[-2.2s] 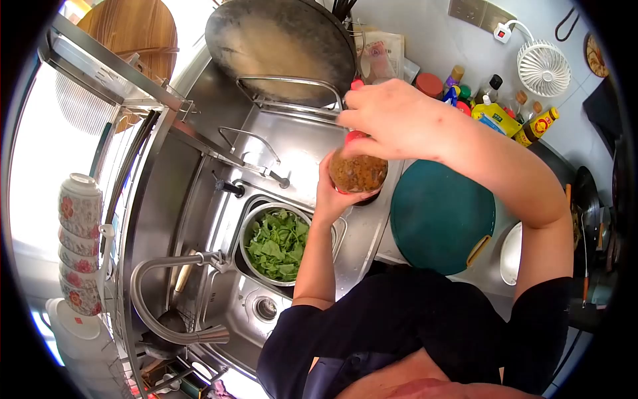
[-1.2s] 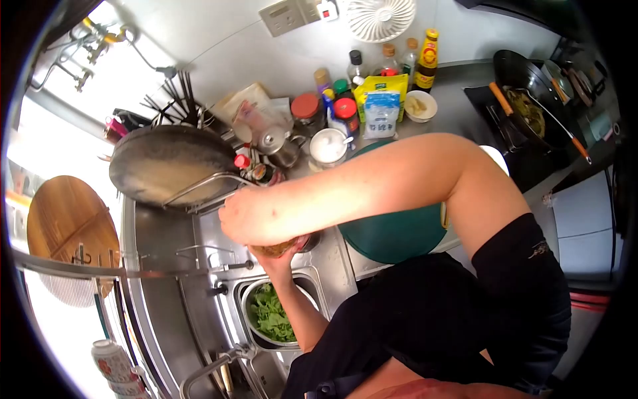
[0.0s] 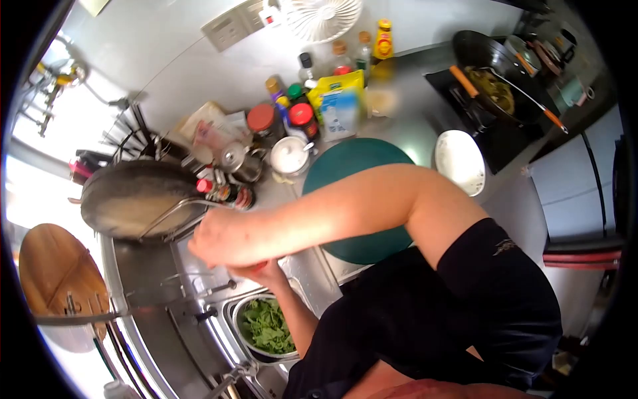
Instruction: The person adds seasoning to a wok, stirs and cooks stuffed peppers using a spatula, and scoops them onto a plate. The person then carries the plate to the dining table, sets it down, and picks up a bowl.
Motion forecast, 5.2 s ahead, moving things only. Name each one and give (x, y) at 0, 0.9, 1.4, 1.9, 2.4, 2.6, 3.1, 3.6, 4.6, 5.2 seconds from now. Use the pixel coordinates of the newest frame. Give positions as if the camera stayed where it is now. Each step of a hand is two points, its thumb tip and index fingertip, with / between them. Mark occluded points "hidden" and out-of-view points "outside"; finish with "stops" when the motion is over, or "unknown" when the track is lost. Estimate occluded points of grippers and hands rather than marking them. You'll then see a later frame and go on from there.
large cola bottle of dark sauce: (251, 267) (236, 211) (234, 196) (240, 194) stops
blue and white salt bag: (340, 115) (340, 115) (340, 115) (340, 115) (323, 126) stops
yellow seasoning pouch: (337, 90) (337, 90) (337, 90) (337, 90) (337, 90) (337, 90) (378, 91) (454, 179) (492, 239) (500, 208)
small white pouch cap: (310, 85) (310, 85) (310, 85) (310, 85) (310, 85) (310, 85) (357, 56) (425, 163) hidden (536, 172)
left hand: (271, 241)/(225, 254) (258, 193)/(210, 204) (257, 195)/(210, 208) (329, 204)/(304, 198) (346, 226)/(328, 223) (349, 223)/(331, 220) (362, 211)/(353, 206) (413, 184)/(412, 173) (467, 228)/(468, 220) (487, 201)/(486, 195)
right hand: (219, 251)/(215, 243) (204, 190)/(205, 181) (254, 185)/(248, 168) (345, 111)/(344, 112) (327, 118)/(323, 121) (343, 114)/(346, 105) (390, 95)/(394, 102) (479, 180)/(474, 177) (491, 226)/(493, 211) (534, 175)/(533, 171)

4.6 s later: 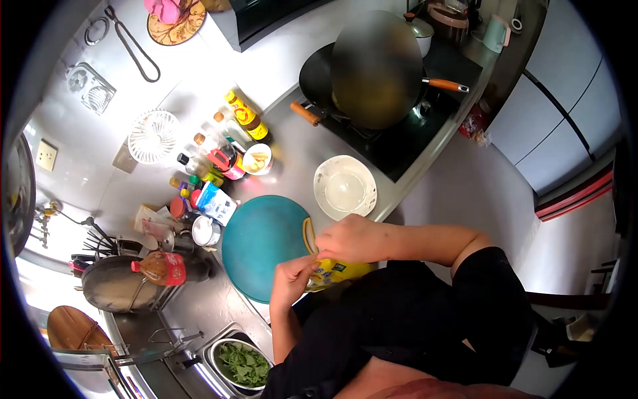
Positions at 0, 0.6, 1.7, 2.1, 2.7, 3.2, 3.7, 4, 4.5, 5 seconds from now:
yellow seasoning pouch: (339, 272) (355, 237) (337, 228) (343, 219) (401, 124) (444, 66) (434, 67) (432, 63) (425, 67) (426, 64)
small white pouch cap: hidden (380, 182) (389, 167) stops
metal spatula with wooden handle: (429, 82) (429, 82) (414, 82) (396, 77) (379, 72) stops
left hand: (316, 265)/(318, 257) (337, 232)/(336, 226) (305, 234)/(301, 228) (312, 225)/(307, 217) (369, 123)/(357, 110) (412, 155)/(415, 152) (354, 209)/(359, 207) (357, 210)/(362, 207) stops
right hand: (330, 261)/(327, 245) (382, 184)/(377, 182) (454, 100)/(451, 72) (423, 79)/(420, 69) (412, 180)/(407, 151) (459, 96)/(464, 78) (450, 87)/(452, 76) (447, 81)/(449, 72) (441, 82)/(443, 72) (439, 84)/(442, 73)

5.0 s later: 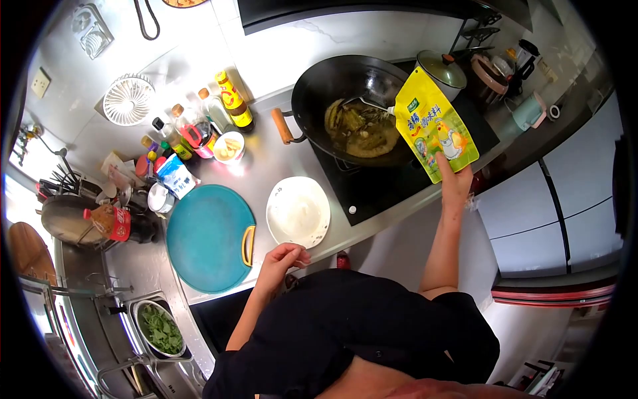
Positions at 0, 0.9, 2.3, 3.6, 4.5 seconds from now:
yellow seasoning pouch: (435, 126) (443, 133) (450, 133) (275, 256) (204, 288)
small white pouch cap: (352, 209) (352, 209) (352, 209) (304, 215) (178, 276)
left hand: (296, 251)/(303, 251) (298, 252)/(305, 253) (332, 245)/(338, 244) (261, 252)/(263, 249) (204, 277)/(206, 277)
right hand: (439, 155)/(448, 142) (444, 163)/(454, 151) (456, 166)/(465, 153) (310, 219)/(303, 208) (187, 284)/(185, 268)

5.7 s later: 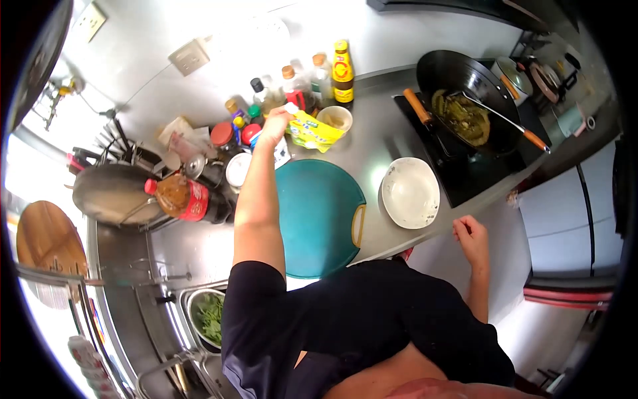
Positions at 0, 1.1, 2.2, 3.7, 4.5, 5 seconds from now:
metal spatula with wooden handle: (506, 120) (513, 114) (514, 131) (569, 152) (534, 80) (522, 87)
left hand: (294, 116)/(299, 110) (347, 211)/(346, 207) (407, 249)/(405, 245) (434, 241)/(430, 236) (447, 240)/(444, 237) (447, 245)/(445, 241)
right hand: (455, 223)/(456, 229) (531, 129)/(533, 117) (530, 150)/(533, 143) (587, 168)/(589, 157) (549, 90)/(551, 88) (542, 72)/(540, 77)

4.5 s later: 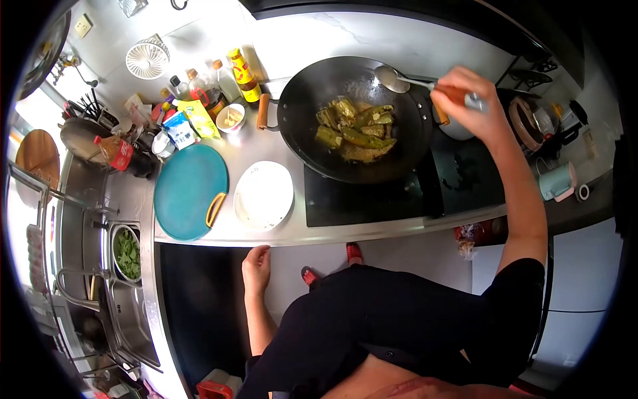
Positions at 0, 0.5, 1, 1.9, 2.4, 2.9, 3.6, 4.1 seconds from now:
metal spatula with wooden handle: (431, 86) (424, 99) (421, 86) (439, 191) (406, 174) (379, 112) (424, 88) (448, 116)
left hand: (268, 252)/(267, 248) (267, 257)/(267, 252) (268, 249)/(268, 244) (275, 251)/(274, 245) (275, 252)/(275, 247) (274, 262)/(274, 256) (279, 262)/(279, 256) (282, 259)/(283, 254)
right hand: (439, 95)/(446, 93) (450, 73)/(452, 83) (428, 85)/(440, 88) (465, 223)/(467, 205) (423, 202)/(421, 186) (397, 128)/(389, 125) (445, 73)/(441, 78) (480, 132)/(473, 118)

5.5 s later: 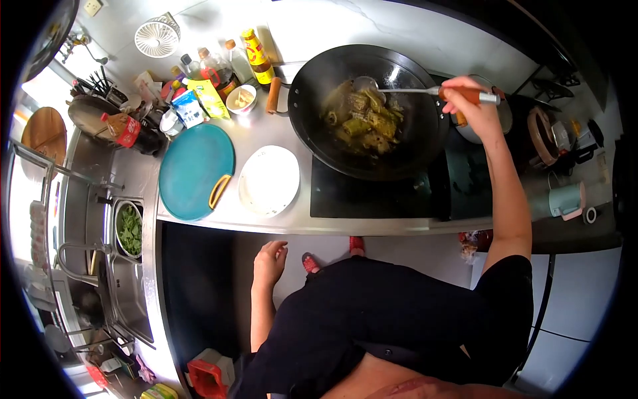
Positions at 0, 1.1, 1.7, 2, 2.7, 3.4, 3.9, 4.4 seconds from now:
metal spatula with wooden handle: (429, 91) (466, 187) (456, 134) (450, 75) (446, 151) (442, 154) (425, 119) (407, 159)
left hand: (285, 250)/(285, 244) (291, 245)/(291, 239) (288, 245)/(289, 239) (289, 250)/(289, 244) (299, 240)/(299, 234) (287, 246)/(289, 241) (288, 253)/(288, 248) unknown
right hand: (446, 91)/(443, 88) (494, 226)/(493, 210) (480, 159)/(478, 144) (472, 59)/(470, 63) (470, 187)/(467, 165) (458, 180)/(459, 164) (437, 134)/(437, 123) (429, 181)/(422, 175)

